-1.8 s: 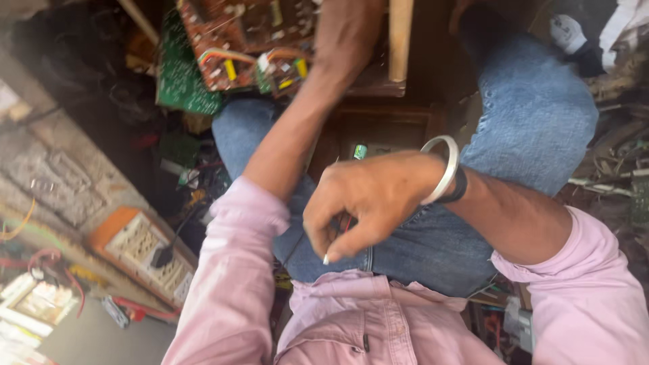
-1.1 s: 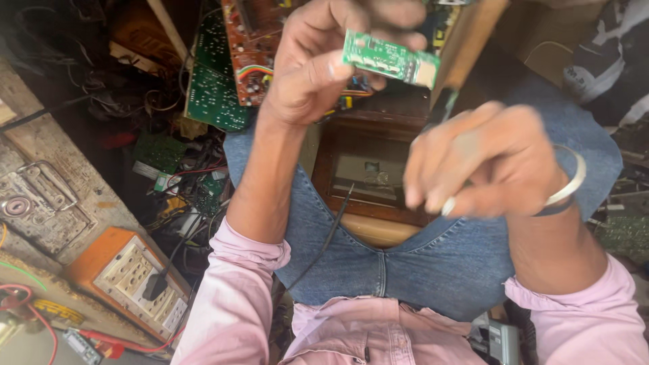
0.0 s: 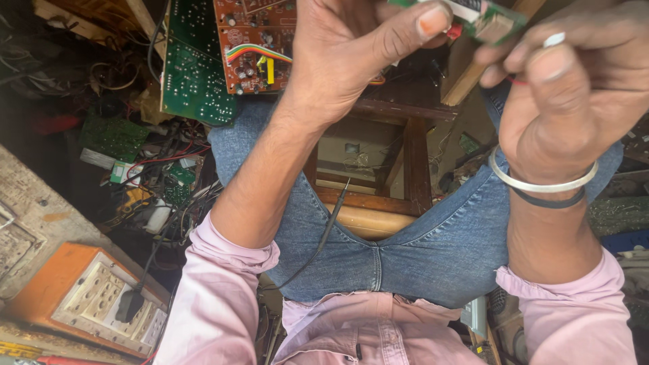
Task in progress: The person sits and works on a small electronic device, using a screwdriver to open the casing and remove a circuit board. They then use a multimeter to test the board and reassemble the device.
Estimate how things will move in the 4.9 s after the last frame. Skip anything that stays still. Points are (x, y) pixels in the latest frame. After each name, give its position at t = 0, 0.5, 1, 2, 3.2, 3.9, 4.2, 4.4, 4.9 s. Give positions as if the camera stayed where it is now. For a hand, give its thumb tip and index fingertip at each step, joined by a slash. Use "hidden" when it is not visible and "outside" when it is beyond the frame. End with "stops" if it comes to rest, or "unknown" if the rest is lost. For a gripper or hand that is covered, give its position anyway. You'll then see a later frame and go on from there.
small green circuit board with LED display: (469, 12) (466, 36) (476, 42) (483, 46) (489, 52) (488, 55) (497, 60) (488, 77) (460, 74)
left hand: (426, 21)/outside (457, 66)/(434, 29) (462, 65)/(440, 36) (460, 59)/(439, 40) (459, 78)/(449, 44) (458, 84)/(449, 46) (475, 112)/(454, 59) (476, 136)/(460, 23) (483, 105)/(477, 21)
right hand: (508, 64)/(514, 56) (482, 50)/(509, 39) (464, 48)/(503, 40) (476, 52)/(515, 44) (472, 51)/(521, 45) (468, 50)/(519, 44) (495, 60)/(529, 38) (491, 67)/(505, 52) (469, 67)/(470, 59)

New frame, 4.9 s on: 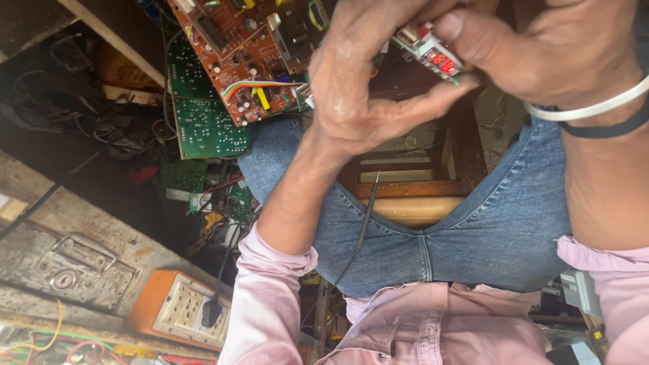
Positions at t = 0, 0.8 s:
small green circuit board with LED display: (431, 49) (413, 10)
left hand: (469, 73)/outside (449, 34)/outside
right hand: (446, 35)/(447, 25) (461, 42)/outside

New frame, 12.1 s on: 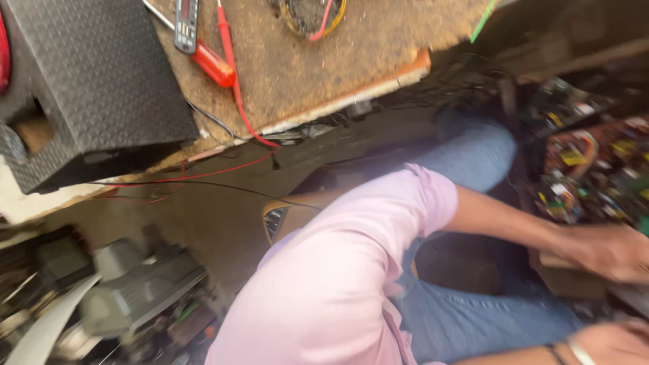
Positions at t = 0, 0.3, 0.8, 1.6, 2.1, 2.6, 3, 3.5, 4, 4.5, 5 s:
small green circuit board with LED display: hidden outside (439, 354) outside outside (282, 302) (415, 228) (492, 200) (509, 204) (532, 181) (557, 190)
cylindrical battery with wires and white connector: hidden hidden (361, 246) (293, 289) (276, 343) (102, 359) (32, 190) hidden hidden hidden hidden
left hand: outside outside outside (298, 346)/(294, 345) (272, 352)/(264, 350) (86, 339)/(66, 328) outside outside outside (11, 148)/(22, 110) (43, 142)/(50, 114)
right hand: outside/(637, 305) outside (452, 363)/(457, 361) outside outside (286, 314)/(294, 326) (432, 213)/(434, 205) (523, 169)/(517, 178) (543, 179)/(539, 178) (563, 170)/(558, 171) (578, 166)/(570, 170)

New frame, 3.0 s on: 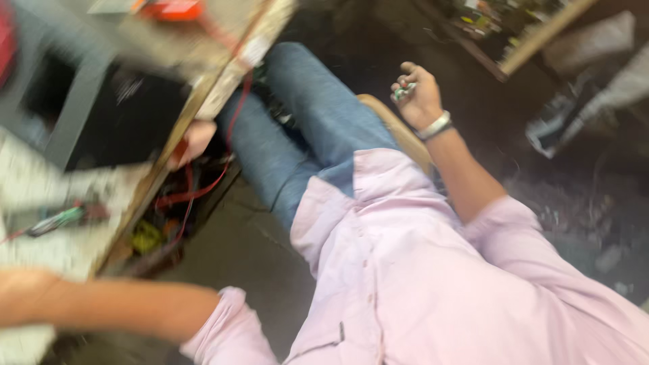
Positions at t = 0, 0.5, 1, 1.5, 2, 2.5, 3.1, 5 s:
small green circuit board with LED display: (404, 92) (444, 37) (458, 38) (458, 14) (475, 5) outside outside hidden
cylindrical battery with wires and white connector: (56, 220) hidden hidden hidden hidden hidden (63, 177) (63, 177)
left hand: outside outside outside (13, 201)/(9, 164) (38, 207)/(33, 183) (97, 165)/(74, 186) (82, 160)/(61, 160) (88, 175)/(56, 180)
right hand: (406, 67)/(404, 62) (441, 4)/(442, 17) (459, 11)/(457, 16) outside/(464, 4) outside outside outside unknown

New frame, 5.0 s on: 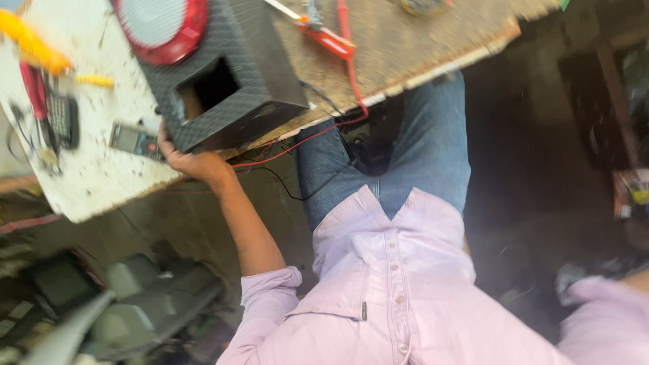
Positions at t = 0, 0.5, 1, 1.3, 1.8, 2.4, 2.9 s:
small green circuit board with LED display: hidden (387, 64) (387, 115) (387, 141) (337, 47) (351, 58) (351, 58)
black plastic module faceplate: (312, 12) (312, 12) (356, 57) (350, 152) (321, 179) (364, 188) (347, 189)
left hand: (188, 125)/(162, 116) (208, 139)/(187, 134) (325, 177)/(312, 156) (360, 156)/(357, 131) (314, 183)/(320, 163) (339, 171)/(391, 171) (323, 177)/(370, 167)

